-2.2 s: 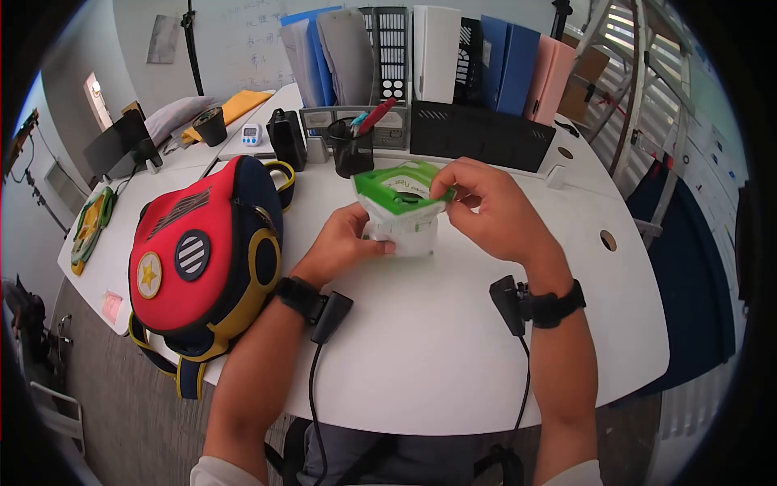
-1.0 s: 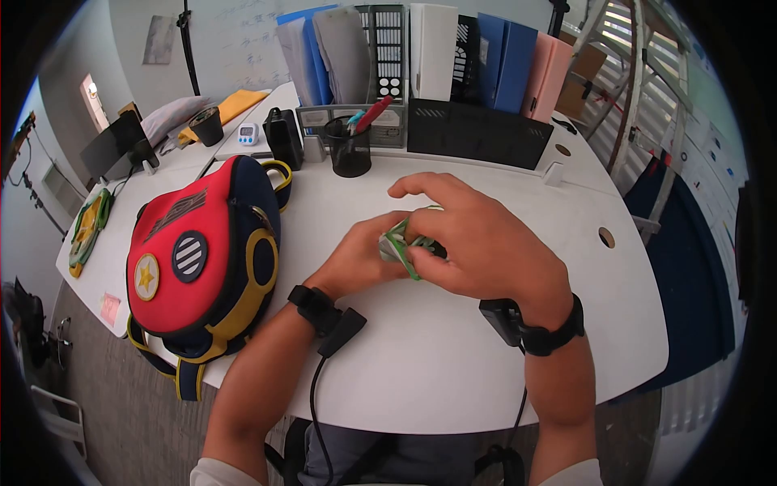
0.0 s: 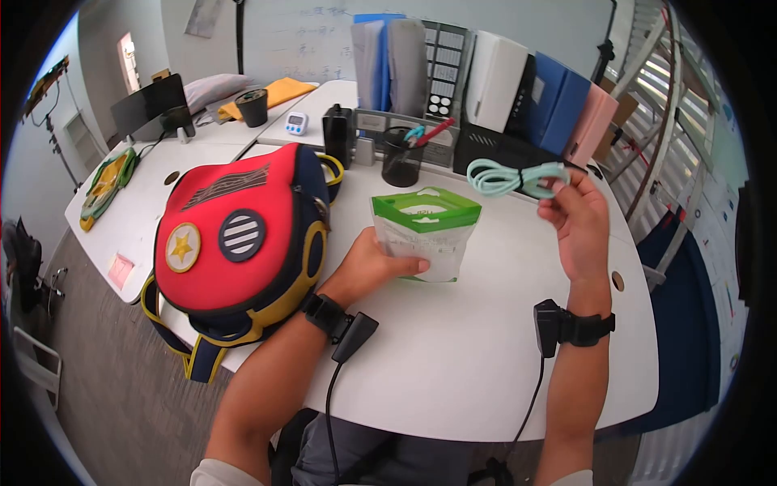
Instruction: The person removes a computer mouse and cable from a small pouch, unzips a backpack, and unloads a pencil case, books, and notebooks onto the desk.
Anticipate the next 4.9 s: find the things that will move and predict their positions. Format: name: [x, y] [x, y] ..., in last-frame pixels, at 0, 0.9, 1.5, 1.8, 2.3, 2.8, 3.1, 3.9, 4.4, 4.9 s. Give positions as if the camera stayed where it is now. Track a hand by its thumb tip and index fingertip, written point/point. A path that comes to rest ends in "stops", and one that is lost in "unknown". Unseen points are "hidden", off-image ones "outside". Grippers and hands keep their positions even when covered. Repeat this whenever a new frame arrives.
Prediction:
green and white plastic pouch: [425, 233] [395, 216] [432, 254] [433, 269] [428, 266] [440, 247] [453, 267] [460, 249] stops
coiled mint green cable: [516, 179] [449, 183] [418, 186] stops
black computer mouse: hidden hidden [434, 254] [435, 267] [437, 265] [495, 185] [491, 163] [375, 139] [385, 177] [380, 199]
left hand: [427, 265]/[427, 235] [401, 242]/[399, 220] [426, 278]/[427, 250] [426, 285]/[432, 258] [426, 277]/[427, 250] [434, 270]/[434, 250] [456, 283]/[440, 234] [391, 192]/[370, 177] [358, 177]/[333, 164] [349, 163]/[334, 154]
right hand: [561, 179]/[551, 176] [427, 213]/[430, 203] [470, 236]/[466, 228] [463, 271]/[451, 257] [459, 263]/[454, 262] [535, 200]/[536, 168] [557, 154]/[530, 131] [414, 143]/[400, 127] [393, 178]/[385, 169] [386, 198]/[381, 189]

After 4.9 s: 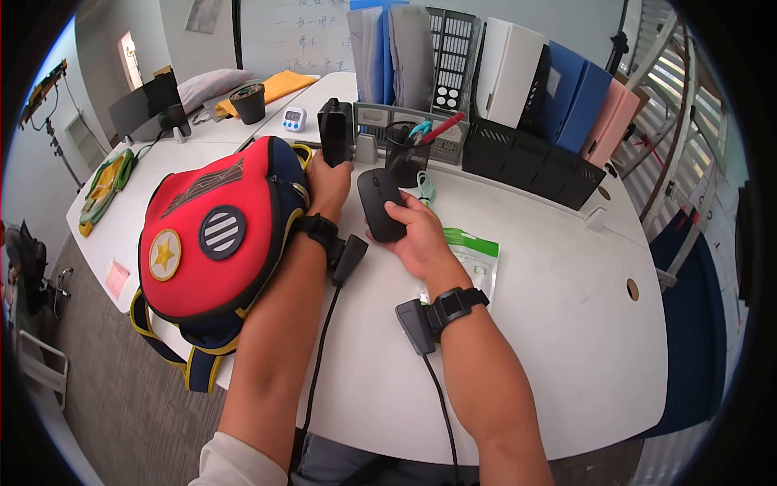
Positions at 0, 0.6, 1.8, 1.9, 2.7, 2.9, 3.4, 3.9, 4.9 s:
black computer mouse: [381, 204] [377, 195] [369, 204] [370, 204] [372, 199] [373, 201] [372, 196] [370, 196] [357, 195]
left hand: [348, 162]/[332, 153] [353, 152]/[350, 139] [348, 152]/[341, 139] [351, 154]/[344, 140] [353, 157]/[350, 141] [355, 156]/[355, 142] [358, 158]/[363, 153] [369, 177]/[359, 161] [359, 178]/[339, 165]
right hand: [388, 203]/[383, 192] [383, 203]/[385, 183] [375, 209]/[376, 189] [376, 209]/[377, 188] [377, 209]/[382, 187] [377, 208]/[380, 186] [377, 203]/[382, 183] [375, 219]/[381, 188] [422, 205]/[417, 187]

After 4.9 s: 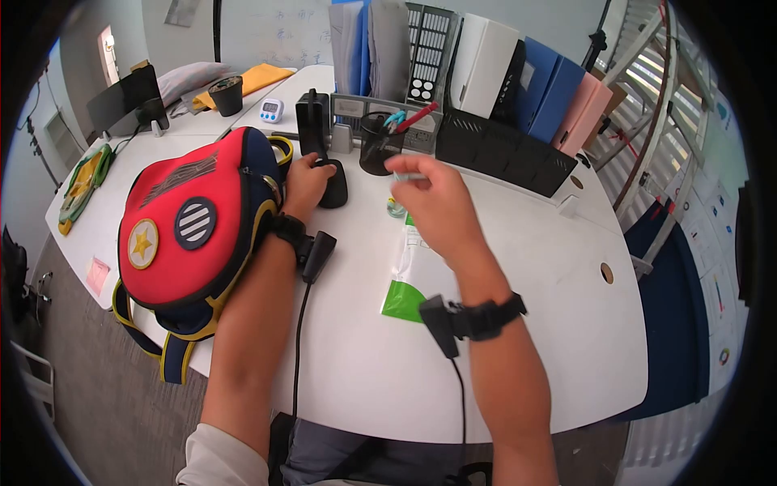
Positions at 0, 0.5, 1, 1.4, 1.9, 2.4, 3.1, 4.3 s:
green and white plastic pouch: [410, 270] [426, 233] [414, 201] [431, 208] stops
red and navy backpack: [199, 231] [199, 231] [199, 231] [199, 218] [233, 258] [267, 253] [263, 267] [261, 270]
left hand: [334, 166]/[315, 154] [364, 188]/[353, 165] [266, 336]/[259, 308] [196, 294]/[188, 275] [278, 332]/[276, 322] [345, 337]/[343, 325] [361, 362]/[361, 350] [357, 413]/[363, 388]
right hand: [396, 188]/[391, 171] [410, 291]/[423, 253] [399, 232]/[404, 200] [352, 254]/[348, 234] [356, 226]/[354, 192] [369, 194]/[365, 188] [417, 361]/[415, 351] [367, 408]/[371, 400]

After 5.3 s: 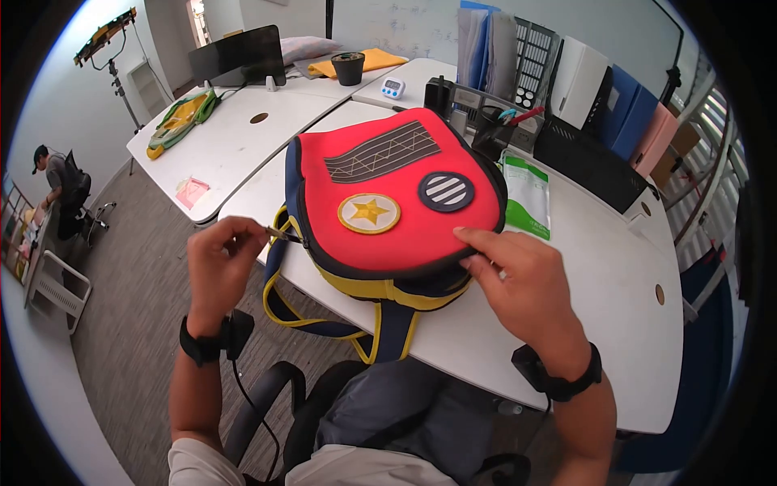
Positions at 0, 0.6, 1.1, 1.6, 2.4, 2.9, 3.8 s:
red and navy backpack: [395, 204] [395, 200] [406, 193] [404, 196] [394, 194] [392, 195] [399, 210]
translucent teal pencil case: hidden [416, 197] [403, 199] [430, 204] [660, 306] [654, 337] [654, 318]
left hand: [259, 237]/[260, 232] [301, 195]/[283, 149] [346, 138]/[340, 131] [343, 135]/[343, 126] [311, 146]/[310, 139] [309, 145]/[309, 140] [341, 148]/[343, 143]
right hand: [471, 262]/[465, 233] [470, 121]/[466, 104] [411, 241]/[419, 192] [428, 244]/[429, 189] [662, 352]/[675, 325] [648, 377]/[662, 351] [483, 255]/[477, 236]

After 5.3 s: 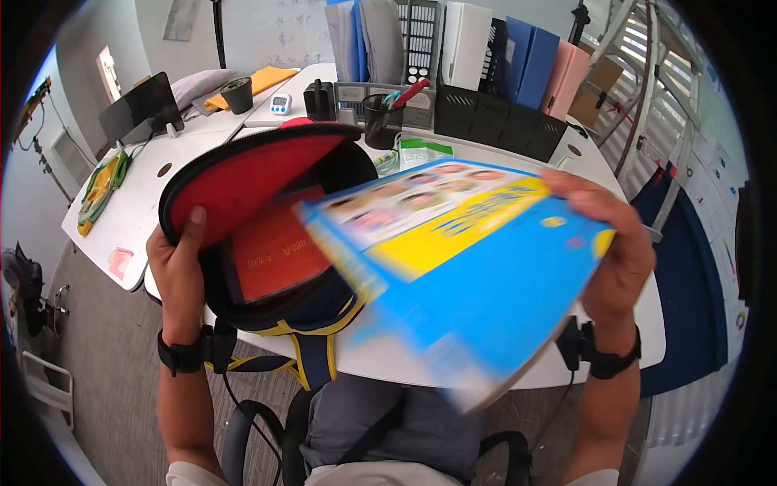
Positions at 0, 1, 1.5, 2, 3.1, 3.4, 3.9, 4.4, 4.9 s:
red and navy backpack: [267, 228] [275, 228] [268, 209] [270, 218] [267, 229] [276, 228] [277, 232] [269, 235] [258, 228]
blue and yellow book: [467, 261] [531, 255] [496, 251] stops
orange and blue book: [277, 247] [277, 247] [310, 200] [279, 237] [472, 259] [552, 227] [537, 253] [510, 246] [510, 246]
purple and yellow book: hidden hidden hidden [277, 239] [277, 239] [277, 239] [277, 239] [277, 239] [258, 249]
left hand: [197, 207]/[207, 198] [195, 211]/[202, 200] [192, 215]/[204, 200] [194, 218]/[204, 203] [188, 210]/[198, 195] [188, 210]/[197, 198] [186, 220]/[193, 205] [203, 221]/[209, 203] [205, 226]/[212, 213]
right hand: [578, 237]/[571, 201] [546, 280]/[539, 260] [259, 274]/[255, 252] [301, 282]/[264, 246] [549, 294]/[568, 264] [601, 275]/[594, 247] [545, 318]/[540, 285] [480, 298]/[475, 257] [292, 269]/[268, 245]

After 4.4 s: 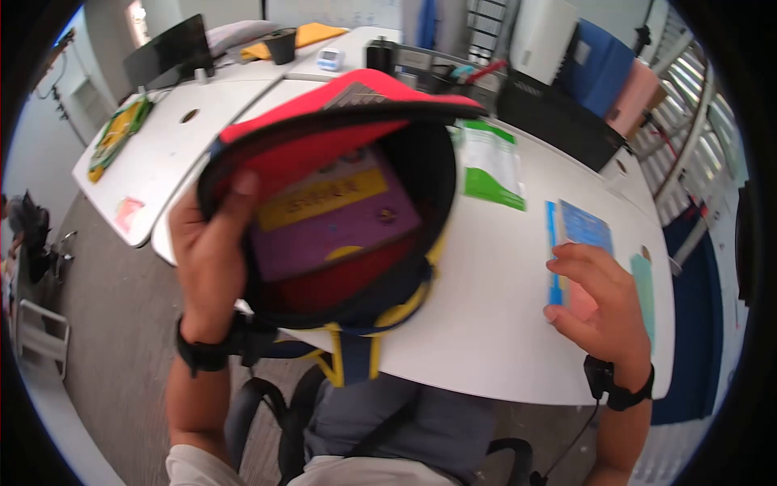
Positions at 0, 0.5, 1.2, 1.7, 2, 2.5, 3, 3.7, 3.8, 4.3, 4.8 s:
red and navy backpack: [334, 207] [320, 196] [328, 194] [339, 206] [342, 198] [352, 215] [307, 208] [305, 187] [301, 186] [342, 204] [346, 201]
purple and yellow book: [330, 209] [304, 219] [327, 211] [598, 282] [606, 263] [588, 261] [590, 269] stops
translucent spiral notebook: hidden hidden hidden [336, 219] [336, 219] [336, 219] [336, 219] [315, 243] [308, 243] [570, 213] [601, 249]
left hand: [243, 177]/[252, 153] [245, 184]/[255, 167] [245, 171]/[258, 165] [235, 189]/[243, 160] [229, 179]/[242, 165] [260, 189]/[266, 169] [278, 196]/[280, 188] [270, 200]/[273, 179] [263, 198]/[267, 179] [252, 180]/[259, 167] [240, 179]/[251, 172]
right hand: [553, 313]/[558, 270] [346, 249]/[318, 216] [405, 227]/[371, 208] [653, 321]/[664, 316] [633, 304]/[633, 291] [598, 322]/[606, 300] [405, 273]/[398, 255] [351, 255]/[319, 231] [360, 245]/[329, 219] [649, 247]/[661, 218] [644, 298]/[637, 273]

